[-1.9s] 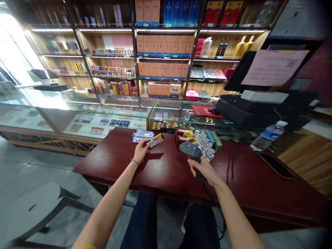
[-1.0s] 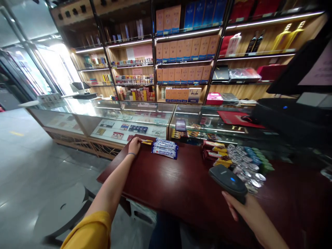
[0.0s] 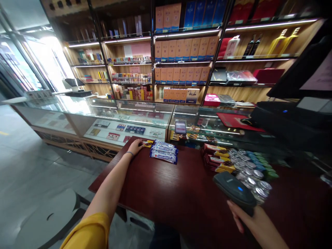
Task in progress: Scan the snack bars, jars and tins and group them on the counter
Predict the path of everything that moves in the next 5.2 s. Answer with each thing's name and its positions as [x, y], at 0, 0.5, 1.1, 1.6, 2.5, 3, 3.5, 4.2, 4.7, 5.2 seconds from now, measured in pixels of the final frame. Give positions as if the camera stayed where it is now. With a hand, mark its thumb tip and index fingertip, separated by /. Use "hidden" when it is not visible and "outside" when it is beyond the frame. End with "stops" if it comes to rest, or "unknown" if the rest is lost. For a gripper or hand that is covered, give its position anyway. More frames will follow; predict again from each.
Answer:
dark gray barcode scanner: [236, 192] [256, 198] [304, 225] [305, 225] [291, 225] [259, 224] [245, 223] [264, 228] [265, 225] [261, 221]
maroon and yellow snack bar: [220, 165] [220, 165] [220, 165] [223, 165] [206, 171] [196, 168] [195, 168] [183, 158] [140, 141] [145, 141]
left hand: [144, 145]/[144, 144] [145, 142]/[146, 139] [198, 159]/[199, 156] [211, 166]/[216, 159] [197, 165]/[193, 160] [187, 164]/[184, 162] [186, 164]/[184, 162] [176, 162]/[177, 155] [136, 145]/[137, 142] [138, 143]/[140, 141]
right hand: [225, 199]/[238, 216] [242, 205]/[250, 218] [292, 233]/[295, 240] [295, 235]/[298, 241] [281, 235]/[285, 237] [253, 238]/[251, 227] [242, 240]/[238, 226] [255, 241]/[257, 241] [254, 236]/outside [249, 230]/outside

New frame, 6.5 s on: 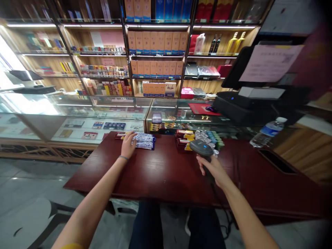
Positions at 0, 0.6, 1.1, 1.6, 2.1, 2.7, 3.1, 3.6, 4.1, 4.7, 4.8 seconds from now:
dark gray barcode scanner: [202, 150] [211, 144] [214, 143] [210, 149] [186, 161] [178, 164] [177, 160] [169, 153] [170, 152] [172, 152] [176, 152]
maroon and yellow snack bar: [185, 145] [185, 145] [187, 144] [178, 141] [158, 145] [147, 144] [117, 139] [123, 134] stops
left hand: [135, 139]/[137, 134] [179, 147]/[182, 141] [181, 147]/[185, 143] [171, 144]/[172, 139] [152, 146]/[152, 142] [142, 147]/[140, 144] [111, 142]/[112, 141] [115, 137]/[116, 136] [120, 138]/[121, 136] [120, 138]/[122, 134] [121, 136]/[122, 133]
right hand: [196, 156]/[198, 158] [207, 152]/[209, 151] [210, 151]/[212, 151] [204, 155]/[206, 154] [182, 172]/[183, 166] [174, 175]/[175, 166] [172, 169]/[176, 167] [164, 160]/[168, 159] [165, 158]/[169, 159] [168, 158]/[172, 160] [170, 158]/[175, 160]

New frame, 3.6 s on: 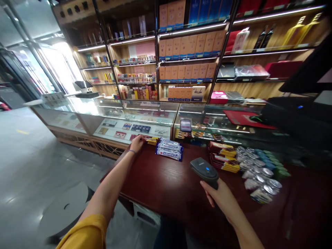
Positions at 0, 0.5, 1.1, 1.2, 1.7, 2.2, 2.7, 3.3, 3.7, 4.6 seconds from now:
dark gray barcode scanner: [205, 172] [205, 171] [210, 171] [215, 173] [259, 193] [306, 214] [305, 216] [290, 210] [242, 202] [234, 204]
maroon and yellow snack bar: [227, 164] [227, 164] [227, 164] [227, 164] [227, 164] [227, 164] [225, 163] [211, 158] [195, 162] [196, 165]
left hand: [143, 141]/[144, 141] [146, 143]/[148, 140] [147, 142]/[149, 139] [148, 141]/[150, 138] [181, 156]/[184, 154] [215, 170]/[221, 162] [214, 166]/[221, 160] [202, 156]/[200, 153] [186, 159]/[186, 158] [189, 162]/[187, 160]
right hand: [200, 180]/[203, 179] [199, 178]/[204, 179] [204, 179]/[209, 181] [207, 180]/[213, 183] [250, 202]/[254, 202] [296, 223]/[295, 222] [296, 223]/[293, 224] [278, 216]/[282, 223] [239, 213]/[238, 208] [232, 216]/[229, 205]

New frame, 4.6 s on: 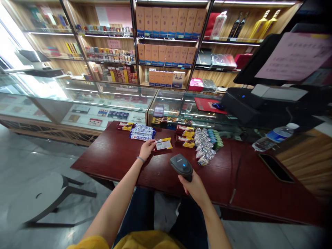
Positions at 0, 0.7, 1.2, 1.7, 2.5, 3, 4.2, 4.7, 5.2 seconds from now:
dark gray barcode scanner: [182, 167] [185, 165] [176, 156] [160, 135] [174, 145] [208, 159] [202, 160] [177, 158] [178, 158]
maroon and yellow snack bar: [163, 145] [126, 128] [124, 125] stops
maroon and yellow snack bar: [186, 142] [186, 142] [186, 142] [186, 142] [186, 142] [186, 142] [167, 139] [160, 142] [160, 139]
left hand: [157, 142]/[157, 141] [121, 132]/[122, 129] [117, 126]/[121, 124] [121, 126]/[124, 124] [141, 129]/[144, 126] [174, 144]/[178, 138] [159, 140]/[160, 139] [153, 140]/[155, 141] [153, 140]/[154, 140]
right hand: [179, 175]/[180, 169] [179, 171]/[182, 172] [170, 161]/[174, 164] [154, 141]/[159, 140] [169, 151]/[171, 147] [201, 163]/[204, 166] [195, 165]/[198, 168] [174, 165]/[175, 157] [174, 166]/[175, 159]

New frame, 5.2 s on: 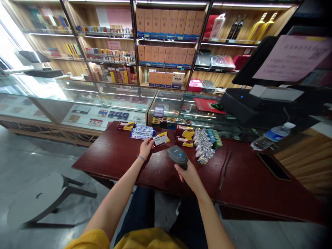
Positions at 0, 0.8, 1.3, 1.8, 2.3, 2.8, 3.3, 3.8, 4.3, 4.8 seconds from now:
dark gray barcode scanner: [178, 157] [179, 154] [174, 153] [166, 151] [166, 149] [172, 150] [198, 157] [211, 162] [211, 163] [207, 162]
maroon and yellow snack bar: [160, 139] [120, 134] stops
maroon and yellow snack bar: [185, 142] [185, 142] [185, 142] [185, 142] [185, 142] [185, 142] [185, 142] [185, 142] [186, 142] [170, 138]
left hand: [154, 140]/[154, 140] [113, 136]/[113, 135] [113, 137]/[117, 135] [117, 137]/[120, 135] [118, 136]/[120, 133] [120, 136]/[121, 131] [160, 141]/[162, 137] [178, 146]/[183, 139] [178, 145]/[182, 143] [163, 140]/[164, 137]
right hand: [175, 165]/[175, 159] [173, 160]/[176, 163] [168, 158]/[172, 161] [161, 156]/[166, 158] [161, 155]/[165, 157] [167, 156]/[171, 156] [191, 162]/[195, 164] [205, 167]/[207, 169] [204, 167]/[207, 169] [200, 167]/[203, 168]

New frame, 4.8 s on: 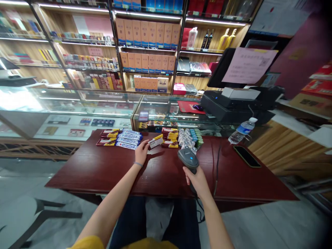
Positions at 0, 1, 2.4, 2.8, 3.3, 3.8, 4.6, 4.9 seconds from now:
dark gray barcode scanner: [189, 160] [172, 164] [163, 159] [164, 159] [174, 160] [190, 162] [193, 163] [193, 164]
maroon and yellow snack bar: [155, 142] [147, 145] [106, 142] stops
left hand: [149, 144]/[149, 141] [140, 146]/[140, 145] [96, 146]/[102, 143] [96, 147]/[103, 142] [126, 143]/[128, 141] [158, 147]/[161, 144] [165, 148]/[166, 144] [159, 144]/[160, 141]
right hand: [182, 166]/[186, 167] [167, 171]/[170, 169] [157, 165]/[162, 167] [158, 165]/[163, 165] [168, 165]/[172, 168] [184, 168]/[188, 170] [188, 169]/[191, 171] [188, 169]/[191, 171]

